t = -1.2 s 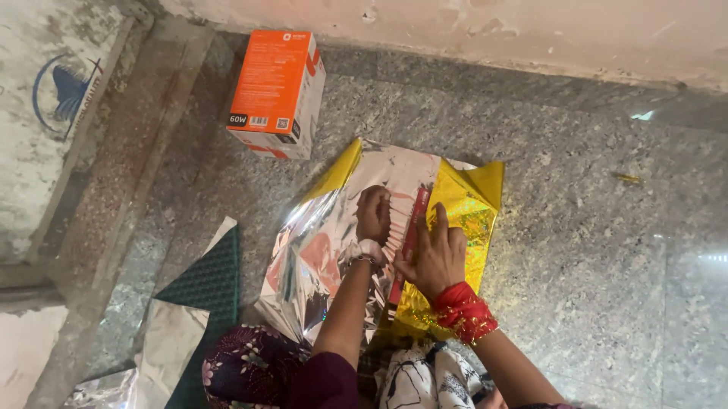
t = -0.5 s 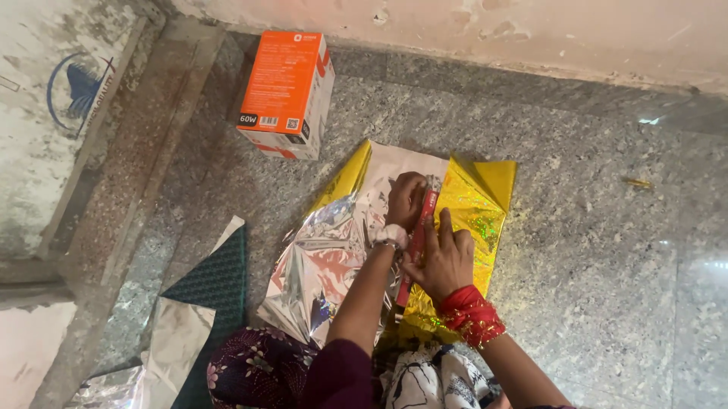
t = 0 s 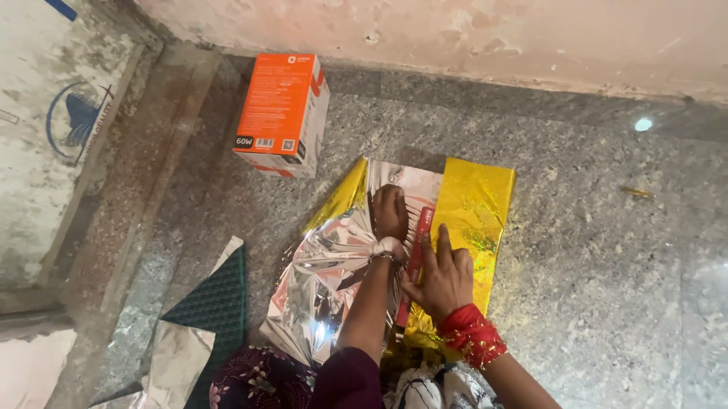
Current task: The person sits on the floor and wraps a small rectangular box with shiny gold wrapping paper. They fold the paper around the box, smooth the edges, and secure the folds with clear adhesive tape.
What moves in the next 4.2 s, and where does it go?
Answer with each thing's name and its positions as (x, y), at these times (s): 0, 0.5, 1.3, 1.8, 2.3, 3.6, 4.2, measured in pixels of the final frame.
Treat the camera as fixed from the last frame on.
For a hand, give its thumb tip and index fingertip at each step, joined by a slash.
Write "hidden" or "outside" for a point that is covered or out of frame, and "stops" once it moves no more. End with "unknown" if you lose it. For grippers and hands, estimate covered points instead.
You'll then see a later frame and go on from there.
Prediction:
left hand: (399, 193)/(400, 190) (399, 184)/(401, 181) (482, 215)/(479, 211) (511, 215)/(507, 211) (485, 205)/(477, 201) (478, 209)/(465, 215) (453, 221)/(440, 209)
right hand: (405, 274)/(427, 232) (409, 273)/(430, 234) (410, 274)/(431, 234) (410, 274)/(431, 241) (411, 272)/(431, 253) (411, 273)/(433, 232) (412, 275)/(433, 234)

